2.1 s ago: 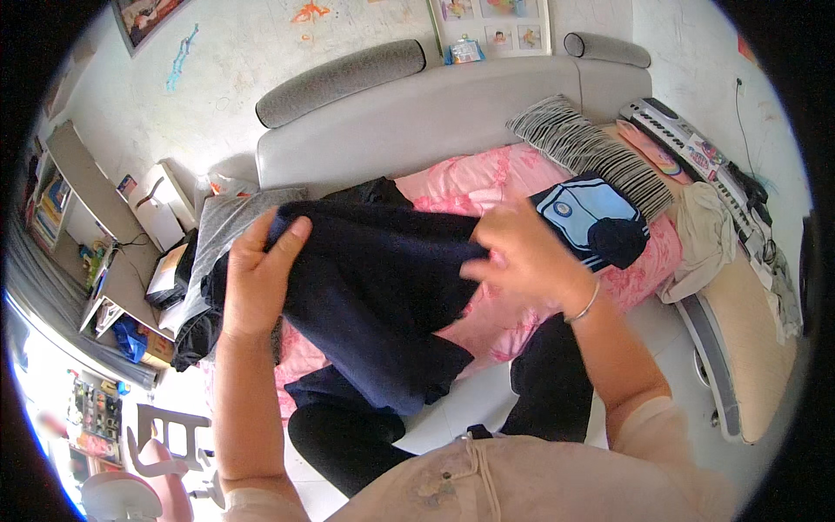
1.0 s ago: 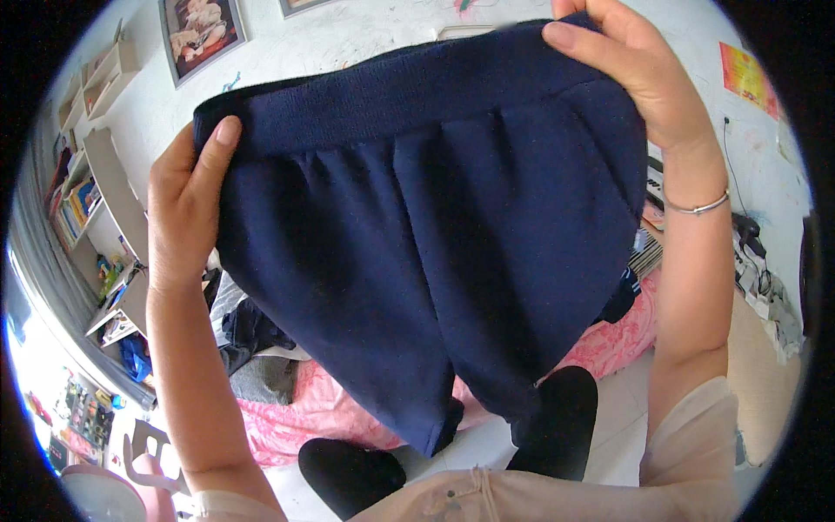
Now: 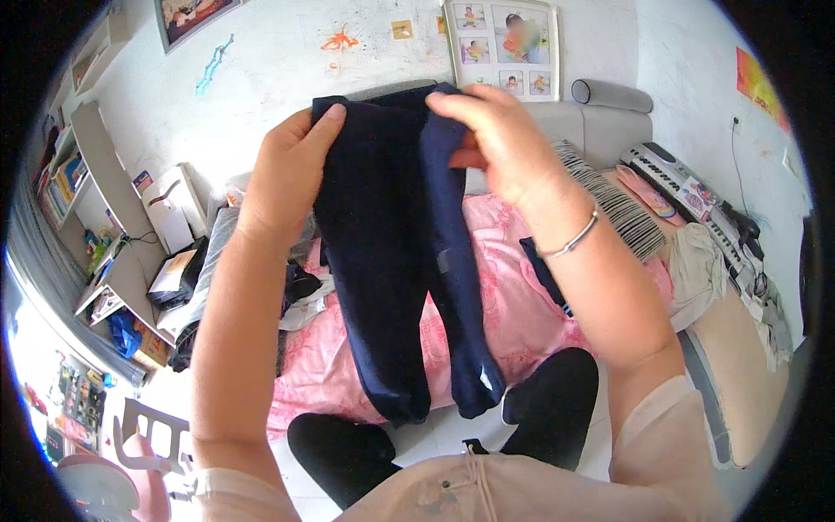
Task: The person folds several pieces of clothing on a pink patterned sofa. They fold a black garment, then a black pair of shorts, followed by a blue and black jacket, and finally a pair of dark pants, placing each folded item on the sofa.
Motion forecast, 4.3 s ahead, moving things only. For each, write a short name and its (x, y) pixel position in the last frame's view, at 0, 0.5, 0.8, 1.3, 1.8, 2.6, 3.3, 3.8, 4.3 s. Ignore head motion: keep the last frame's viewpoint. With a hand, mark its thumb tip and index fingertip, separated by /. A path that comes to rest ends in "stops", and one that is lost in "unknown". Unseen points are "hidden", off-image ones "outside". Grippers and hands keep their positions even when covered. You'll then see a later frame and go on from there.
dark navy pants: (391, 241) (418, 273) (388, 279) (344, 289) (373, 350) (444, 387) (440, 382) (426, 382) (426, 395)
left hand: (340, 111)/(350, 130) (377, 169)/(369, 145) (307, 179)/(307, 155) (240, 206)/(253, 182) (278, 323)/(268, 288) (389, 419)/(400, 407) (358, 402)/(380, 387) (354, 399)/(362, 389) (361, 425)/(360, 393)
right hand: (436, 96)/(430, 107) (468, 122)/(438, 144) (488, 314)/(479, 332) (453, 319)/(422, 343) (467, 337)/(437, 351) (466, 343)/(449, 342) (502, 344)/(484, 333) (494, 339)/(478, 334) (494, 346)/(481, 341)

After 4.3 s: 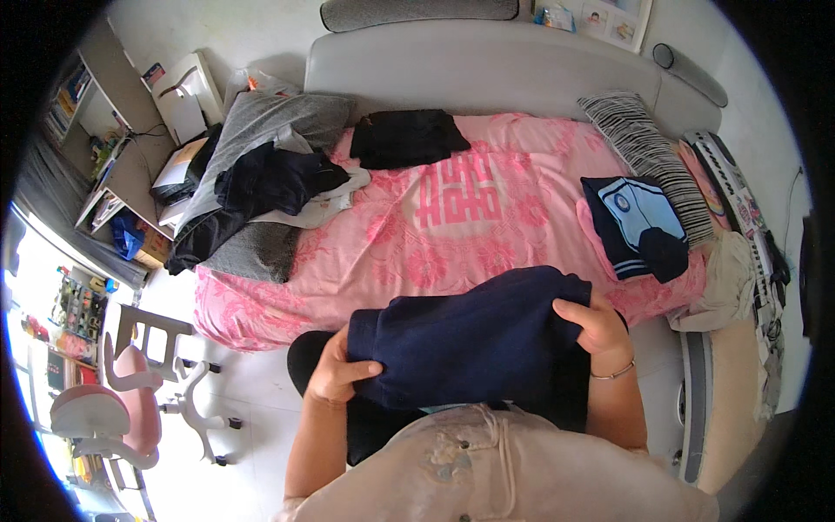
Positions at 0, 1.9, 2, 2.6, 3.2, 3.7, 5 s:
dark navy pants: (467, 342) (376, 158) (416, 164) (411, 274) (425, 273) (452, 258) (458, 258)
right hand: (558, 301)/(543, 290) (579, 263)/(581, 252) (605, 232)/(601, 222) (482, 244)/(484, 226) (458, 276)/(463, 248) (566, 233)/(570, 219) (587, 205)/(588, 204)

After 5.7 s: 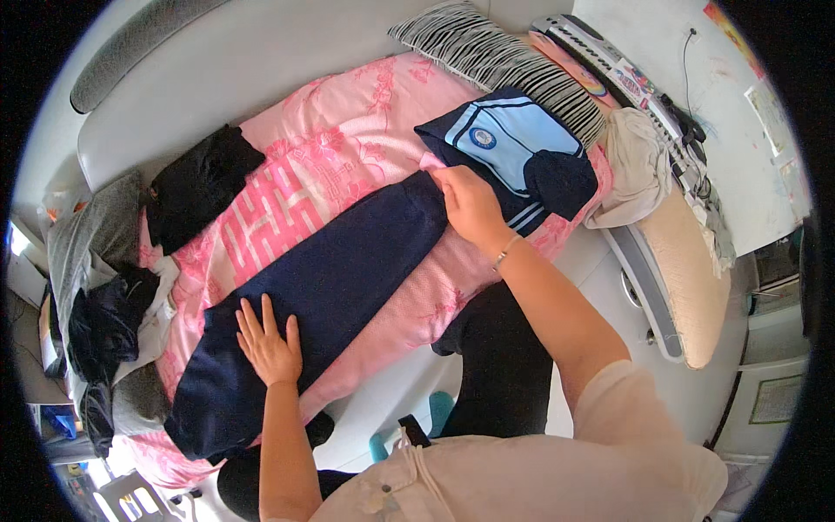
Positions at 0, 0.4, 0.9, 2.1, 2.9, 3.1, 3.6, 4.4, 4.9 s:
right hand: (442, 188)/(440, 177) (432, 226)/(444, 237) (424, 229)/(426, 222) (435, 214)/(428, 208) (432, 213)/(428, 211) (432, 216)/(425, 210) (433, 215)/(424, 208) (390, 247)/(390, 215) (375, 221)/(381, 184)

